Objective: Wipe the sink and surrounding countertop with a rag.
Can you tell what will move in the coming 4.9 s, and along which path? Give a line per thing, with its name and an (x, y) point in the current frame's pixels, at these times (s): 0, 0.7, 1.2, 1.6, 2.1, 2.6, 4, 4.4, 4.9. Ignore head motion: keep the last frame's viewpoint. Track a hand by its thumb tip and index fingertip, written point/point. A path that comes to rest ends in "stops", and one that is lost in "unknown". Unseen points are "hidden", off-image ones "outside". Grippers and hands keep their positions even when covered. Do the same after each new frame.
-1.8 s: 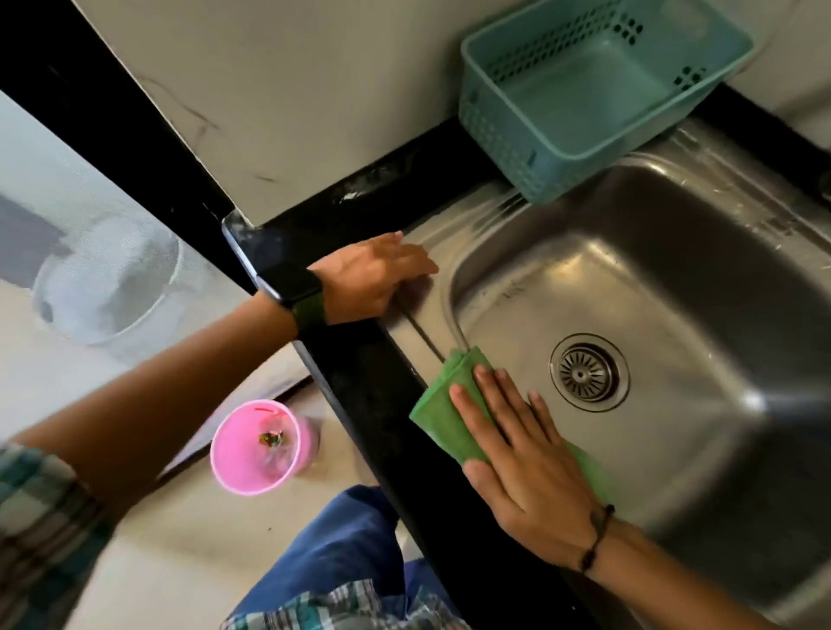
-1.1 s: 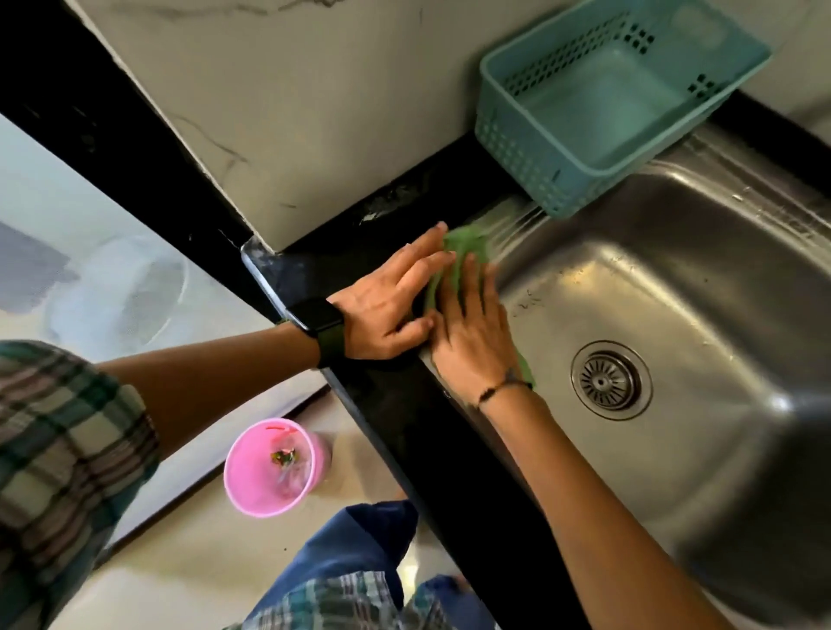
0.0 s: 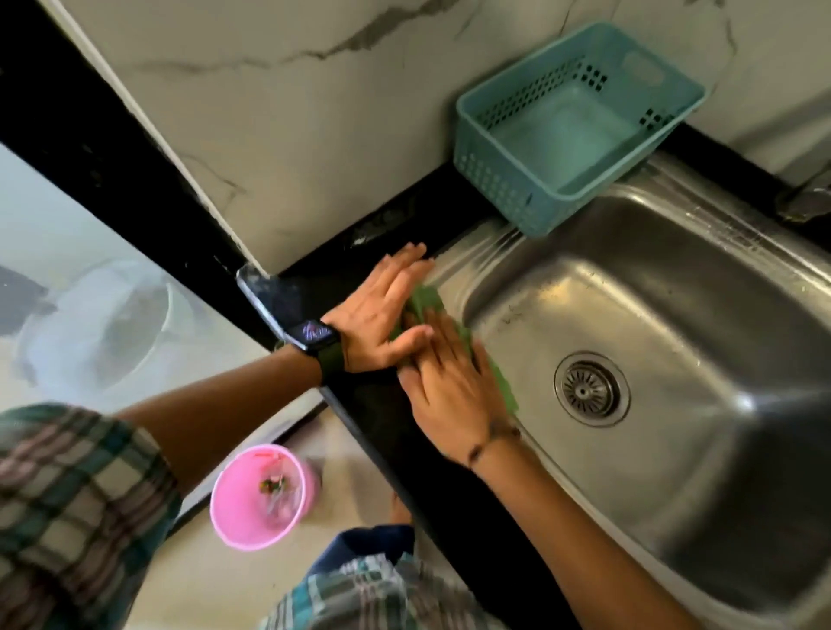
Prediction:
green rag: (448, 338) (454, 242) (471, 242) (470, 246) (440, 371) (495, 470) outside outside outside
left hand: (438, 328)/(426, 264) (442, 325)/(430, 262) (446, 343)/(438, 267) (442, 342)/(439, 261) (439, 333)/(437, 272) (416, 299)/(425, 257) (506, 376)/(501, 336) (506, 375)/(503, 335) (500, 368)/(494, 323)
right hand: (403, 361)/(411, 308) (439, 265)/(474, 227) (445, 289)/(481, 250) (443, 285)/(471, 245) (459, 403)/(453, 359) (518, 498)/(503, 437) outside/(669, 584) outside/(695, 623) outside

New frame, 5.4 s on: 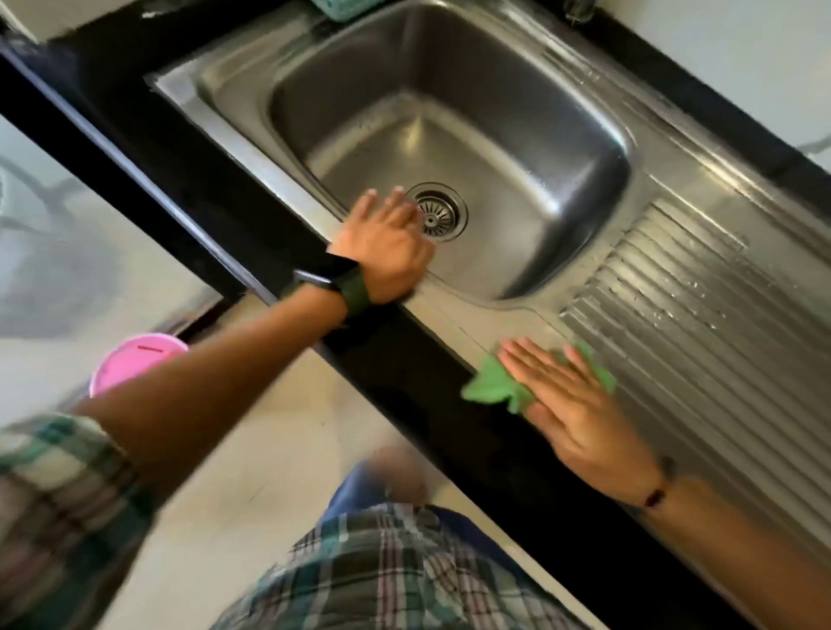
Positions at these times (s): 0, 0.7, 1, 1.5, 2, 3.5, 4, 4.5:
green rag: (519, 379) (484, 314) (525, 359) (640, 373) (659, 463) hidden outside (830, 629)
left hand: (428, 241)/(415, 215) (462, 244)/(450, 218) (522, 297)/(528, 254) (584, 327)/(583, 262) (650, 384)/(625, 308) unknown
right hand: (521, 397)/(499, 345) (454, 304)/(448, 272) (511, 353)/(506, 308) (545, 369)/(539, 327) (658, 472)/(631, 415) unknown

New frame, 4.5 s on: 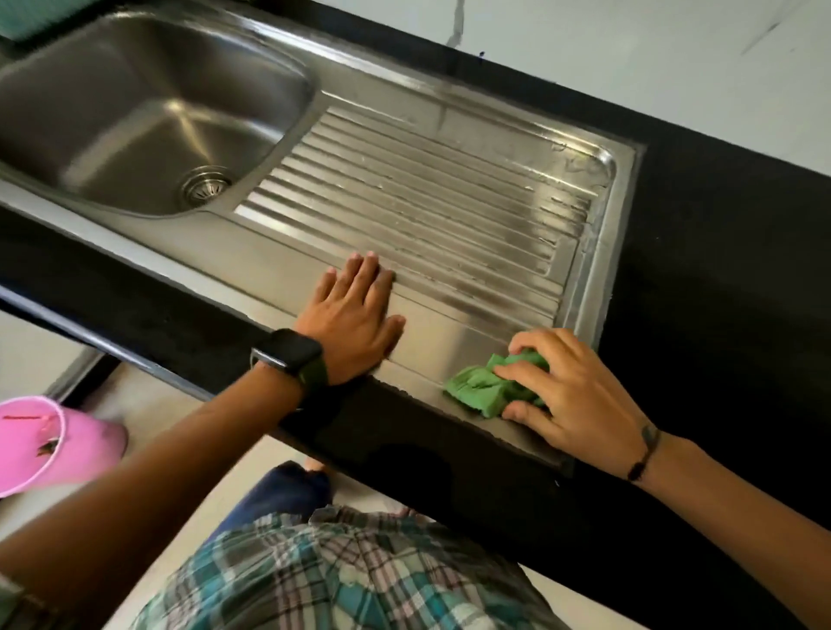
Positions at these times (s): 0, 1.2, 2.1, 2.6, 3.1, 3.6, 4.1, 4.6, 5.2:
green rag: (493, 383) (267, 216) (204, 190) (282, 164) (257, 168) (327, 141) (318, 159) (338, 156) (362, 152)
left hand: (401, 311)/(387, 260) (275, 251)/(238, 216) (229, 237)/(196, 182) (267, 205)/(243, 166) (259, 210)/(225, 152) (247, 191)/(241, 153) (255, 185)/(247, 152) (242, 165)/(261, 158) (284, 165)/(295, 136)
right hand: (503, 416)/(499, 375) (266, 219)/(268, 208) (205, 190)/(201, 189) (287, 158)/(277, 138) (259, 172)/(264, 138) (331, 135)/(336, 105) (317, 153)/(332, 122) (229, 217)/(266, 179) (365, 139)/(376, 115)

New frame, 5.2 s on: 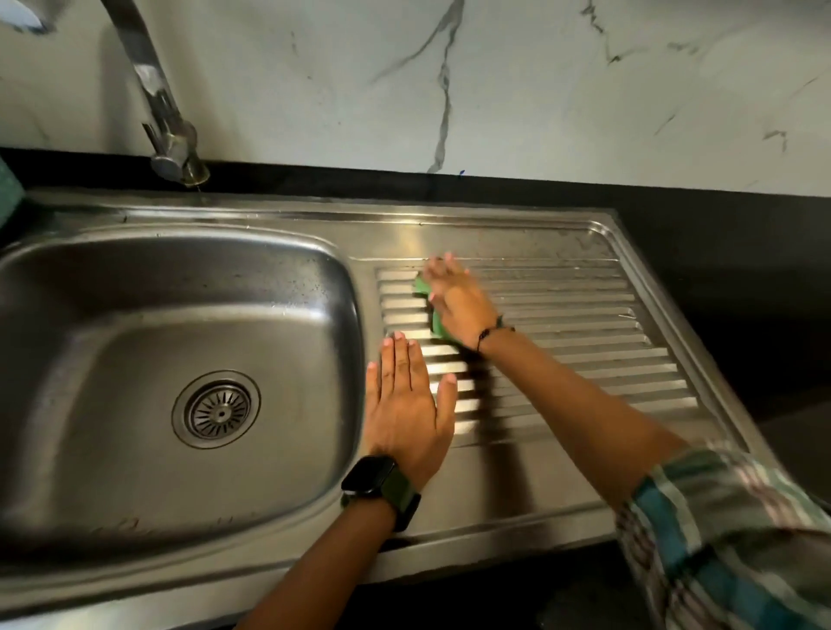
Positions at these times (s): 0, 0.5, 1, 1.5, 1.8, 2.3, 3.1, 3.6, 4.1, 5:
green rag: (431, 304) (498, 325) (565, 347) (491, 360) (625, 365) (593, 398) (598, 402) (509, 390) (620, 400) (543, 424)
left hand: (442, 370)/(408, 329) (434, 370)/(399, 327) (442, 375)/(403, 329) (435, 370)/(399, 330) (445, 371)/(404, 329) (450, 376)/(407, 331) (461, 382)/(419, 337) (487, 352)/(473, 315) stops
right hand: (436, 293)/(426, 264) (401, 342)/(394, 299) (574, 327)/(566, 308) (502, 358)/(495, 319) (632, 360)/(632, 331) (608, 387)/(594, 348) (607, 394)/(594, 363) (508, 409)/(493, 372) (626, 405)/(610, 386) (512, 426)/(499, 406)

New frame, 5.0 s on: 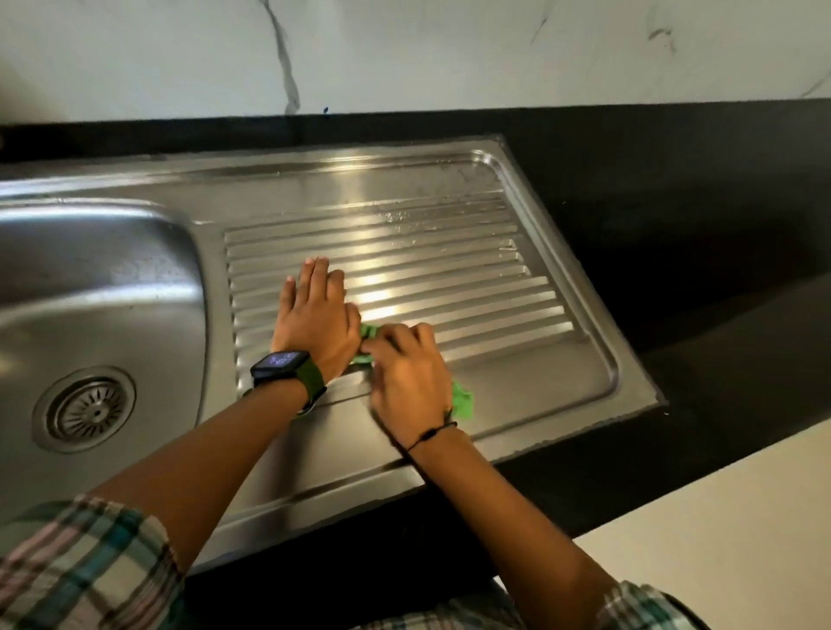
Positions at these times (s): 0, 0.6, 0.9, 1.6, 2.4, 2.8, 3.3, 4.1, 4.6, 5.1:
green rag: (409, 370) (509, 338) (476, 324) (434, 319) (466, 293) (538, 287) (427, 274) (499, 243) (359, 281) (508, 228)
left hand: (350, 301)/(338, 264) (349, 297)/(338, 263) (346, 298)/(336, 262) (349, 297)/(335, 260) (340, 301)/(330, 256) (331, 300)/(319, 250) (304, 277)/(306, 259) (298, 274)/(302, 268) (275, 267)/(277, 248) (284, 263)/(280, 246)
right hand: (376, 377)/(361, 358) (461, 317)/(454, 303) (443, 345)/(431, 334) (374, 333)/(360, 333) (438, 307)/(420, 296) (503, 267)/(495, 249) (447, 287)/(425, 275) (523, 257)/(504, 239) (282, 276)/(288, 275) (522, 241)/(519, 231)

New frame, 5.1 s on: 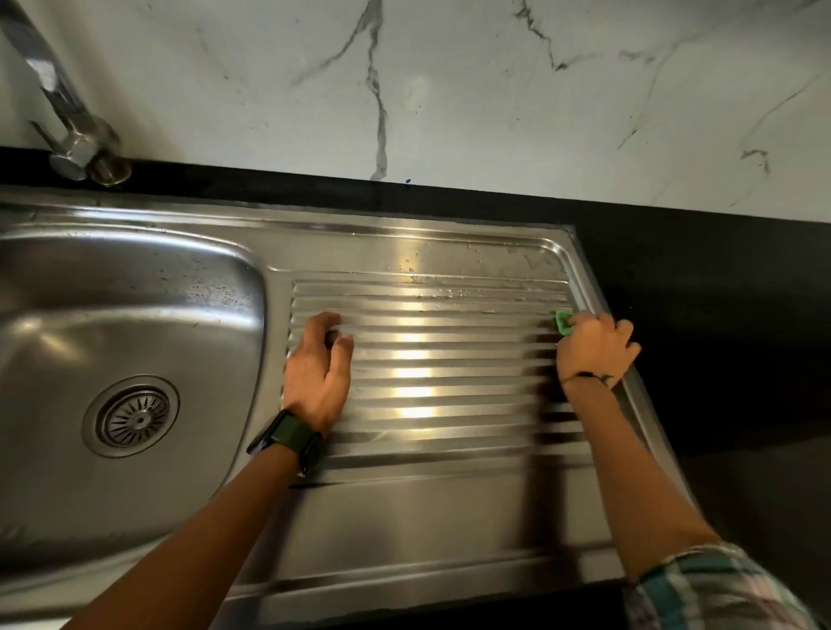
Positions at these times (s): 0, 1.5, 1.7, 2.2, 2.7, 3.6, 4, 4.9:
green rag: (566, 323) (550, 320) (465, 329) (533, 297) (395, 314) (543, 286) (557, 309) (541, 265)
left hand: (344, 332)/(342, 310) (352, 322)/(345, 298) (350, 321)/(342, 298) (336, 307)/(335, 293) (333, 302)/(327, 281) (320, 299)/(311, 279) (362, 303)/(358, 281) (378, 292)/(365, 262)
right hand: (580, 341)/(578, 328) (537, 307)/(541, 298) (432, 305)/(427, 292) (559, 313)/(542, 295) (348, 291)/(349, 291) (551, 296)/(544, 279) (536, 302)/(567, 271) (515, 267)/(553, 256)

